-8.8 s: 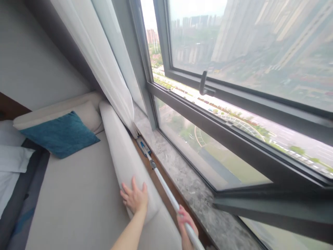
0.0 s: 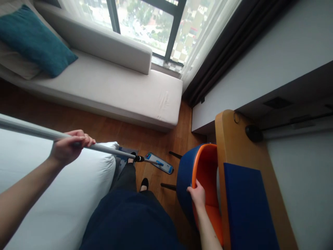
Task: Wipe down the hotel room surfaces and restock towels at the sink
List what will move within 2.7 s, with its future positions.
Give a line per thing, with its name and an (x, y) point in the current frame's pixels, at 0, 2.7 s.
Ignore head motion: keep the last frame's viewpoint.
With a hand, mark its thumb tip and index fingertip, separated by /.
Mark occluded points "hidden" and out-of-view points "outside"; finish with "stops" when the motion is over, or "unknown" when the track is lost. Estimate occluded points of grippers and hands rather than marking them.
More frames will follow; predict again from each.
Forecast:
flat mop with silver pole and blue head: (96, 147) outside
orange and blue chair: (200, 186) (197, 216)
left hand: (88, 135)/(79, 144) outside
right hand: (190, 189)/(191, 180) outside

